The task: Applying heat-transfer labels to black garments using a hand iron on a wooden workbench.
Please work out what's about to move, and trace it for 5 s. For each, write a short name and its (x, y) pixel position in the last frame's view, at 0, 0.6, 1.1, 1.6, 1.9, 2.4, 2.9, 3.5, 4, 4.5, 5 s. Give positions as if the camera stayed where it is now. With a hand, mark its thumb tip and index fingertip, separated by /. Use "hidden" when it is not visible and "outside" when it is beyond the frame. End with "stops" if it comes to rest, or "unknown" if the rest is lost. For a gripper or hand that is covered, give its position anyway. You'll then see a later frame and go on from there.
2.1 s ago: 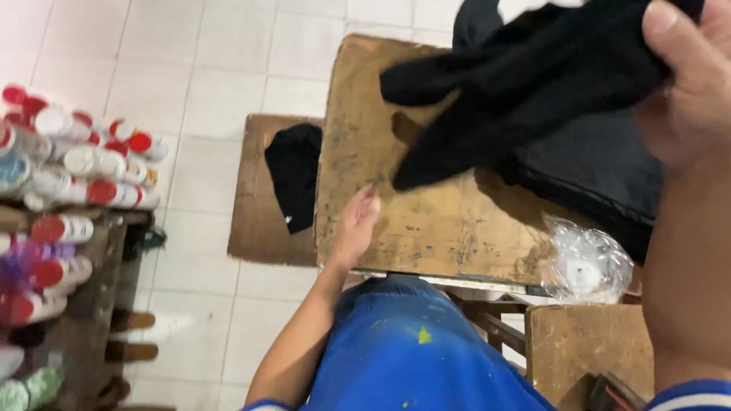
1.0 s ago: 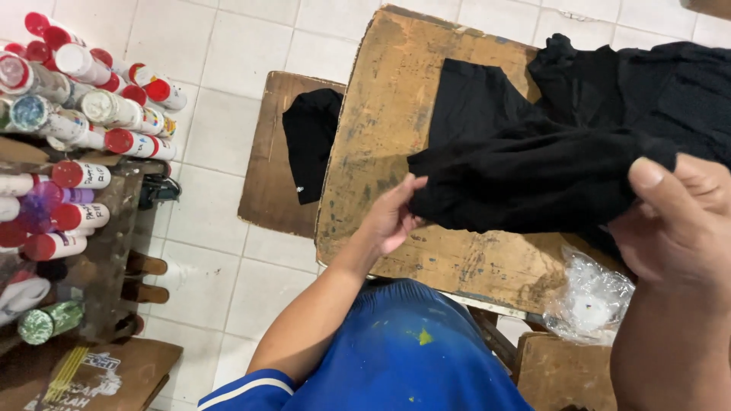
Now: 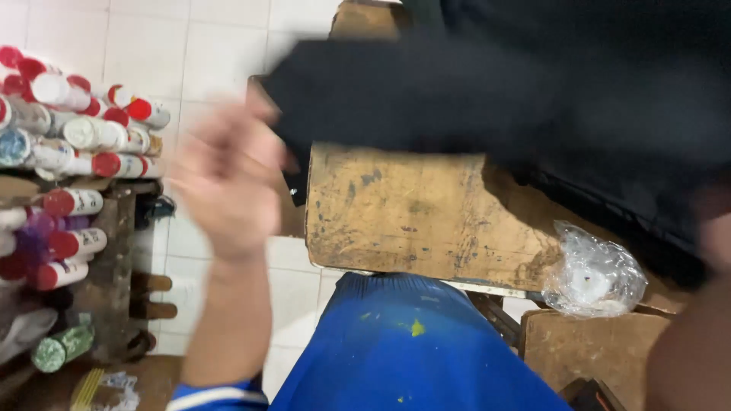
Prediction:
black T-shirt: (480, 91) (464, 152) (468, 141) (469, 132) (468, 134) (468, 134) (465, 130) (474, 153) (469, 162) (459, 165) (459, 165)
left hand: (268, 131)/(253, 110) (350, 248)/(354, 231) (367, 202)/(359, 197) (361, 187)/(350, 173) (355, 185)/(350, 165) (356, 174)/(350, 174) (372, 181)/(374, 164) (389, 224)/(396, 189) (390, 257)/(405, 227) (363, 239)/(363, 196) (359, 252)/(364, 192)
right hand: (721, 197)/(711, 169) (499, 244)/(502, 241) (435, 194)/(430, 181) (398, 174)/(403, 167) (397, 175)/(403, 168) (397, 172)/(402, 165) (406, 193)/(400, 182) (472, 239)/(455, 238) (450, 253)/(432, 242) (402, 265)/(405, 230) (382, 273)/(394, 235)

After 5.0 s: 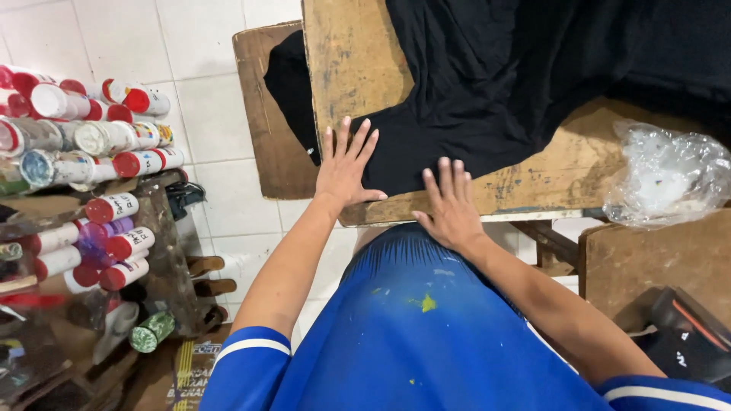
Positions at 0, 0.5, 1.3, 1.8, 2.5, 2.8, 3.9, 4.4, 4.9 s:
electric hand iron: (689, 329) (689, 329) (689, 329) (689, 329) (689, 329) (689, 329) (689, 329) (689, 329) (716, 344)
left hand: (385, 200)/(377, 133) (384, 190)/(377, 134) (375, 190)/(362, 188) (377, 195)/(375, 200) (397, 197)/(389, 160) (402, 191)/(402, 154) (422, 183)/(423, 143) (428, 224)/(438, 185) (416, 217)/(412, 179)
right hand: (415, 217)/(420, 174) (401, 210)/(403, 169) (398, 211)/(391, 175) (401, 215)/(391, 181) (400, 204)/(391, 163) (408, 210)/(408, 169) (568, 315)/(581, 307) (668, 352)/(684, 373) (706, 355)/(706, 362)

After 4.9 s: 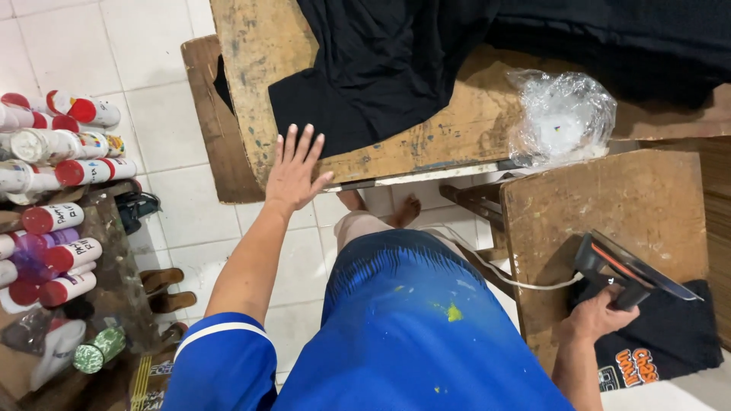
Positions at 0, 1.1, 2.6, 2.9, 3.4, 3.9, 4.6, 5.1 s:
electric hand iron: (623, 272) (494, 237) (314, 142) (313, 139) (316, 145) (311, 148) (535, 251) (655, 258)
left hand: (332, 175)/(324, 137) (312, 182)/(345, 149) (283, 166)/(274, 150) (288, 158)/(264, 126) (290, 159)/(266, 126) (290, 163)/(267, 129) (340, 181)/(325, 145) (320, 170)/(301, 147)
right hand: (622, 290)/(625, 298) (516, 240)/(519, 253) (304, 148)/(329, 147) (303, 146)/(327, 146) (304, 154)/(329, 154) (303, 153)/(329, 155) (573, 233)/(555, 253) (662, 278)/(649, 269)

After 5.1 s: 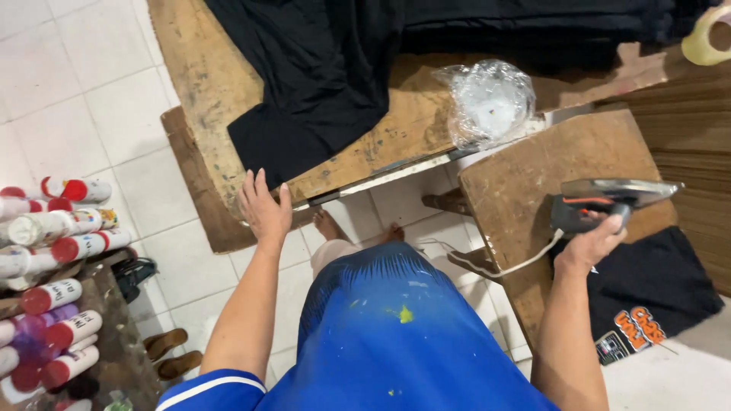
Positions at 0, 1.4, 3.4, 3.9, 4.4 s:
black T-shirt: (320, 69) (310, 27) outside outside outside
electric hand iron: (605, 203) hidden (345, 143) stops
left hand: (282, 187)/(261, 170) (251, 168)/(247, 169) (204, 44)/(222, 50) outside (58, 30)/(77, 15)
right hand: (620, 221)/(608, 218) (388, 94)/(389, 90) outside unknown

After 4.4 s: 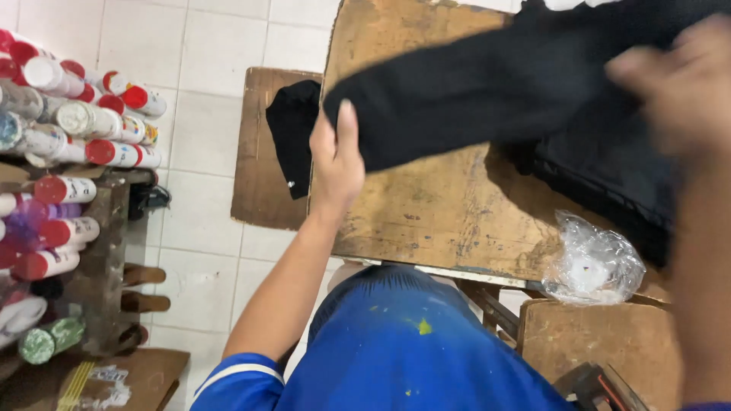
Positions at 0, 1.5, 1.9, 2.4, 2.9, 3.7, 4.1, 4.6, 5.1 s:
black T-shirt: (514, 80) (486, 136) (488, 134) (484, 127) (482, 132) (482, 132) (474, 140) (474, 136) (481, 136)
left hand: (346, 106)/(356, 87) (343, 217)/(326, 193) (345, 218)/(323, 194) (363, 205)/(355, 167) (365, 219)/(348, 169) (371, 231)/(364, 189) (329, 212)/(326, 208) (334, 212)/(336, 202) (340, 208)/(335, 196)
right hand: (578, 86)/(603, 96) (477, 162)/(484, 147) (485, 158)/(495, 159) (426, 136)/(422, 122) (377, 209)/(367, 181) (387, 234)/(384, 201) (414, 185)/(422, 168) (457, 162)/(476, 140) (478, 147)/(497, 145)

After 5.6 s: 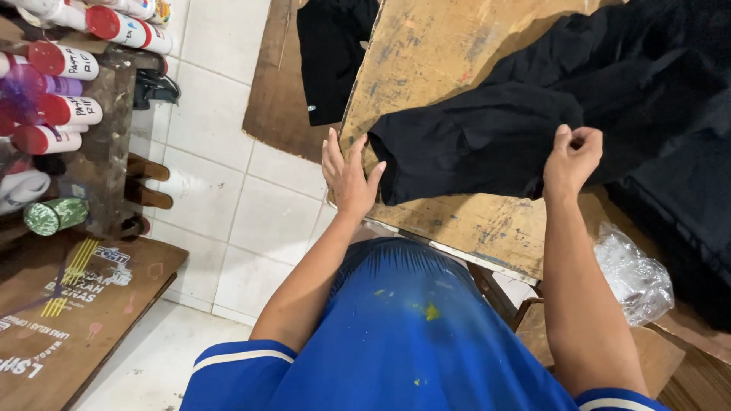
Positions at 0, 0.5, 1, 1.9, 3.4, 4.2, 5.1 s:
black T-shirt: (560, 120) (562, 120) (566, 113) (574, 112) (549, 127) stops
left hand: (384, 161)/(364, 138) (376, 169)/(358, 132) (374, 168)/(355, 129) (428, 130)/(425, 117) (387, 200)/(378, 136) (394, 196)/(400, 155) (368, 214)/(354, 172)
right hand: (569, 127)/(572, 135) (545, 127)/(556, 127) (551, 127)/(588, 105) (447, 189)/(447, 180) (393, 193)/(393, 155) (400, 198)/(406, 158) (390, 199)/(398, 158)

